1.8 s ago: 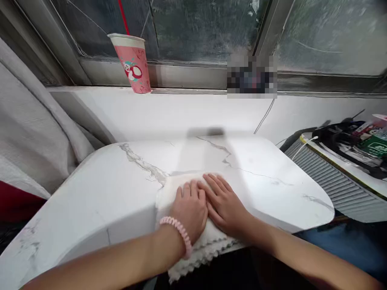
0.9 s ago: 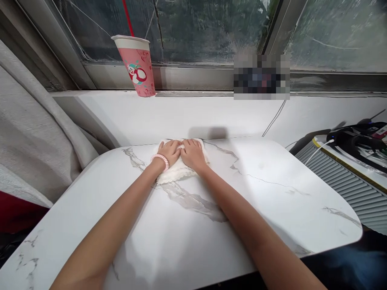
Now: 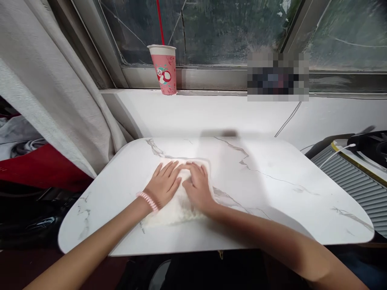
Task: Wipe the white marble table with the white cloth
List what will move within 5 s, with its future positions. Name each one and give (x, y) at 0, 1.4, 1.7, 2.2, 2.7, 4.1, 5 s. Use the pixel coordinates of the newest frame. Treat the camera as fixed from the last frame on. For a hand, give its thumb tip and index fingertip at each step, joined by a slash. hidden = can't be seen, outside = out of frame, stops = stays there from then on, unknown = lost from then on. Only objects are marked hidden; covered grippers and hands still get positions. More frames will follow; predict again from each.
white cloth: (180, 190) (164, 169) (173, 219) (200, 162) (209, 147) (255, 158) (240, 156)
left hand: (179, 178)/(182, 167) (162, 161)/(166, 153) (175, 204)/(177, 182) (200, 151)/(201, 146) (211, 139)/(211, 135) (262, 151)/(257, 143) (246, 150)/(242, 142)
right hand: (186, 180)/(178, 169) (163, 167)/(162, 156) (181, 214)/(171, 192) (205, 153)/(197, 148) (215, 141)/(213, 136) (262, 149)/(256, 144) (248, 151)/(243, 143)

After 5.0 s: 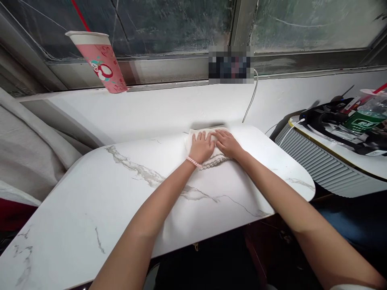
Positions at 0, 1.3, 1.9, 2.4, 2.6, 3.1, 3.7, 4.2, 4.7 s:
white cloth: (210, 147) (161, 153) (104, 181) (142, 167) (177, 150) (203, 147) (151, 163) (132, 186) (227, 152)
left hand: (213, 141)/(210, 133) (160, 145)/(163, 139) (102, 171)/(102, 162) (140, 159)/(138, 152) (179, 143)/(177, 137) (203, 139)/(201, 133) (151, 156)/(155, 147) (131, 173)/(131, 165) (228, 147)/(225, 140)
right hand: (216, 141)/(211, 134) (164, 145)/(162, 139) (109, 167)/(104, 163) (144, 157)/(137, 151) (182, 142)/(178, 136) (206, 139)/(202, 133) (154, 157)/(157, 147) (136, 170)/(131, 159) (230, 145)/(228, 137)

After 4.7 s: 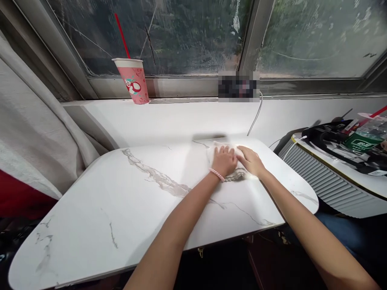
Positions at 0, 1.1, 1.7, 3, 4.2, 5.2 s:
white cloth: (233, 162) (101, 249) (248, 197) (215, 156) (195, 180) (173, 155)
left hand: (235, 157)/(232, 150) (107, 240)/(107, 211) (254, 189)/(248, 173) (219, 150)/(216, 144) (193, 169)/(195, 159) (173, 147)/(171, 142)
right hand: (236, 156)/(235, 149) (111, 231)/(115, 206) (253, 187)/(248, 172) (221, 148)/(218, 143) (200, 165)/(196, 161) (178, 146)/(176, 142)

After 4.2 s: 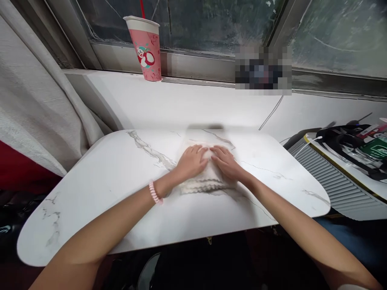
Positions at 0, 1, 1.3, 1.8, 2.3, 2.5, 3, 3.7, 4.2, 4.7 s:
white cloth: (206, 169) (182, 142) (183, 148) (153, 195) (117, 166) (134, 150) (168, 142) (200, 201) (215, 155) (222, 142)
left hand: (206, 158)/(207, 148) (182, 133)/(180, 127) (184, 140)/(181, 132) (150, 184)/(153, 166) (116, 155)/(124, 145) (135, 141)/(136, 134) (167, 135)/(168, 128) (204, 190)/(198, 170) (218, 147)/(215, 138) (224, 134)/(219, 127)
right hand: (213, 155)/(208, 150) (188, 132)/(185, 129) (191, 139)/(187, 135) (154, 190)/(151, 174) (117, 160)/(119, 152) (138, 144)/(135, 139) (175, 136)/(168, 132) (208, 191)/(196, 178) (221, 148)/(215, 142) (226, 132)/(221, 127)

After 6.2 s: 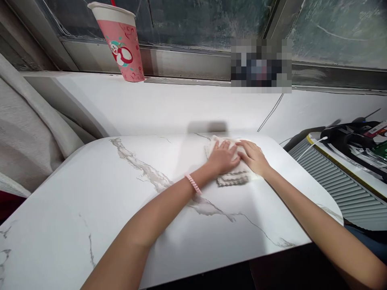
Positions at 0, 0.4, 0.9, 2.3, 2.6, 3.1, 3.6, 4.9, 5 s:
white cloth: (233, 161) (203, 146) (204, 186) (104, 157) (81, 197) (102, 263) (174, 152) (226, 231) (234, 218)
left hand: (240, 157)/(236, 146) (207, 138)/(206, 132) (207, 176)/(205, 163) (100, 149)/(108, 144) (77, 188)/(88, 174) (101, 248)/(111, 214) (171, 146)/(173, 138) (234, 220)/(228, 193) (239, 208)/(232, 185)
right hand: (239, 151)/(234, 145) (210, 136)/(206, 131) (211, 174)/(206, 160) (108, 151)/(111, 142) (90, 183)/(90, 171) (108, 245)/(108, 212) (177, 145)/(172, 138) (235, 213)/(224, 190) (239, 201)/(229, 181)

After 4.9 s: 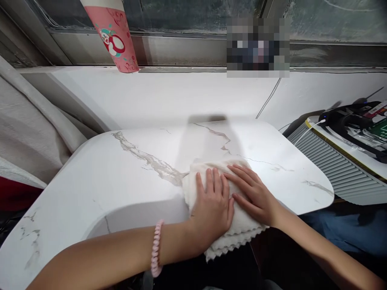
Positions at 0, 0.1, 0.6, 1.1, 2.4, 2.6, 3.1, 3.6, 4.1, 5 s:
white cloth: (225, 208) (232, 197) (212, 140) (239, 140) (251, 193) (243, 187) (208, 140) (196, 137) (188, 139) (192, 214)
left hand: (233, 198)/(227, 176) (237, 188)/(230, 168) (214, 132)/(213, 125) (241, 131)/(236, 124) (259, 190)/(253, 169) (248, 181)/(244, 163) (211, 134)/(212, 127) (195, 129)/(197, 122) (188, 133)/(190, 126) (197, 206)/(199, 183)
right hand: (234, 192)/(223, 172) (237, 181)/(227, 164) (217, 131)/(212, 125) (243, 130)/(237, 125) (260, 183)/(253, 169) (249, 175)/(243, 163) (214, 133)/(210, 127) (200, 128)/(196, 123) (194, 132)/(190, 126) (202, 203)/(194, 180)

